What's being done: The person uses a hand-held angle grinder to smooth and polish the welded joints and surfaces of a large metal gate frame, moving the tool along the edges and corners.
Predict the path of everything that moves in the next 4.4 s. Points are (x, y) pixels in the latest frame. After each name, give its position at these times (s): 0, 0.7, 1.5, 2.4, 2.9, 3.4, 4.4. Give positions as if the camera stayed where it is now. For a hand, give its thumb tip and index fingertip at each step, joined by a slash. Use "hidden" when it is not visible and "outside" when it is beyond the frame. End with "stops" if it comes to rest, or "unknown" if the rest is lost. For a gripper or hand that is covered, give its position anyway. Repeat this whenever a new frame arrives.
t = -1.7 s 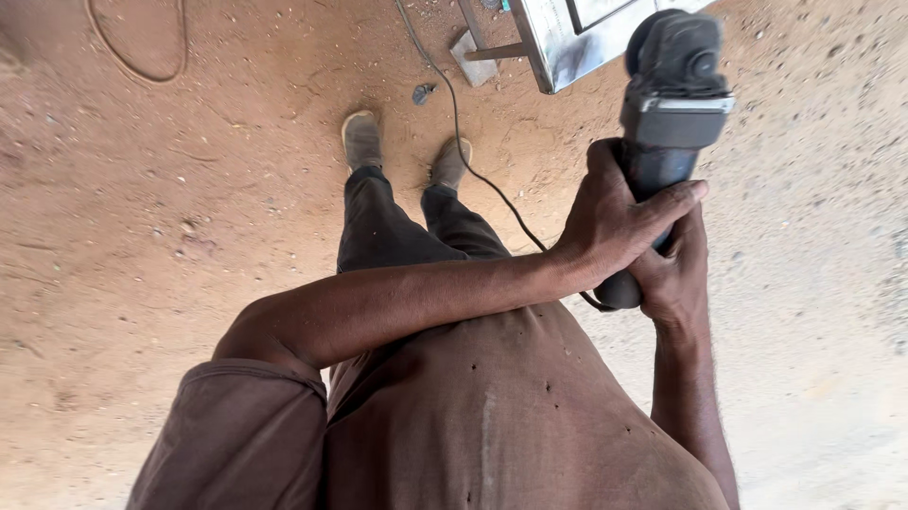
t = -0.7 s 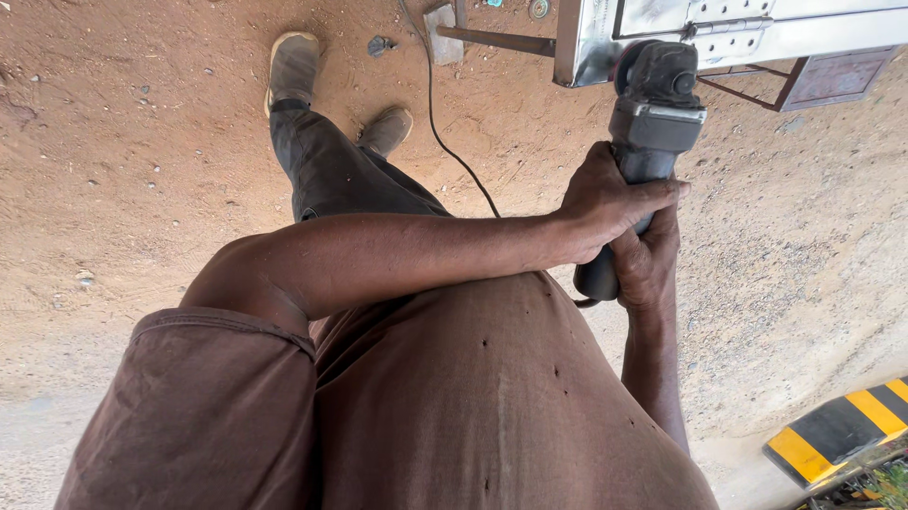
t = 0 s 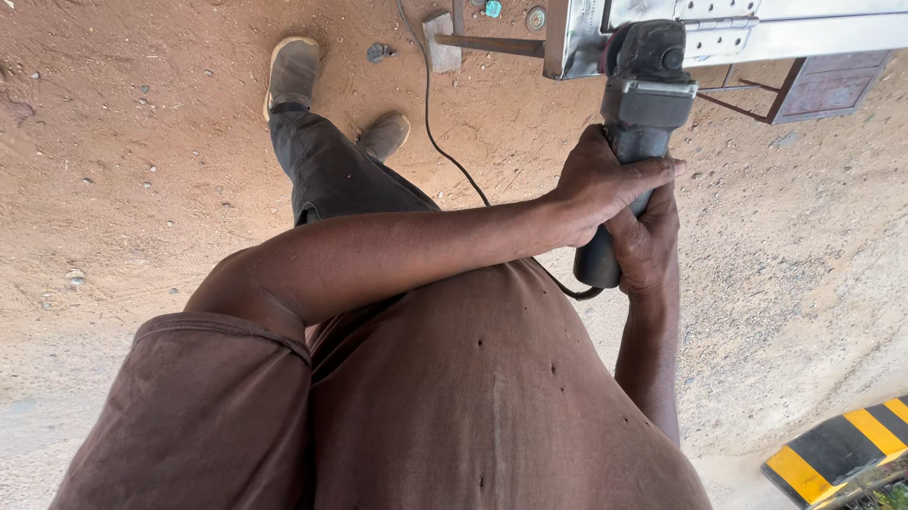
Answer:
black corded angle grinder: (637, 146) (615, 174) (615, 172) (665, 117) (680, 91) (677, 102) (655, 97)
left hand: (675, 167)/(628, 150) (660, 190)/(613, 165) (651, 193)/(607, 170) (713, 136)/(670, 127) (726, 116)/(683, 100) (722, 126)/(681, 113) (697, 124)/(664, 112)
right hand: (599, 198)/(622, 163) (592, 224)/(608, 180) (583, 222)/(606, 185) (627, 158)/(662, 123) (629, 120)/(661, 99) (630, 137)/(658, 118) (611, 130)/(639, 108)

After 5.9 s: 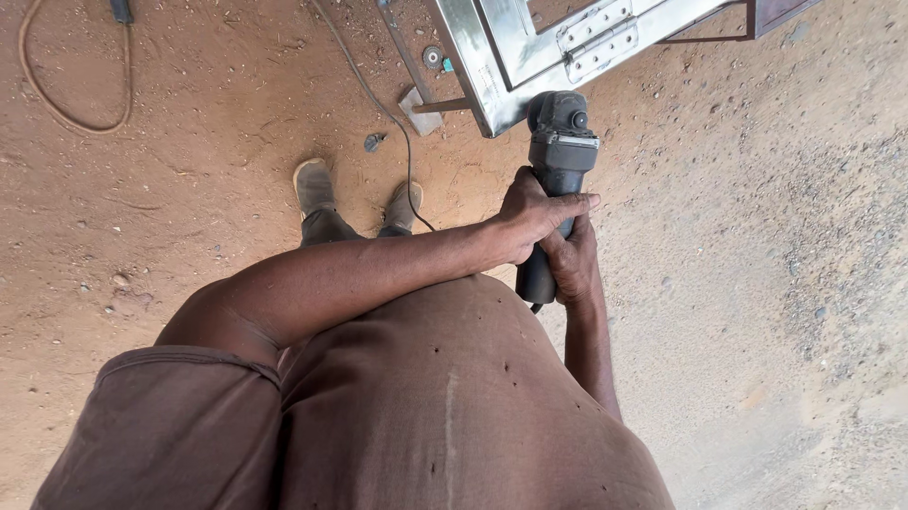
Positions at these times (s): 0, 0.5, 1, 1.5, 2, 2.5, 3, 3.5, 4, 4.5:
black corded angle grinder: (556, 191) (567, 175) (565, 146) (565, 153) (564, 158) (581, 174) (613, 175) (687, 153) (704, 101) (771, 64)
left hand: (594, 198)/(558, 186) (609, 179)/(576, 175) (613, 147)/(571, 150) (610, 157)/(580, 162) (608, 165)/(582, 166) (620, 178)/(593, 180) (648, 170)/(608, 170) (724, 177)/(673, 146) (741, 140)/(687, 95) (783, 99)/(733, 72)
right hand: (535, 220)/(552, 195) (548, 203)/(557, 180) (552, 173)/(541, 164) (552, 176)/(546, 165) (548, 177)/(543, 170) (563, 188)/(557, 179) (611, 197)/(604, 175) (682, 186)/(678, 142) (699, 125)/(701, 90) (777, 75)/(797, 36)

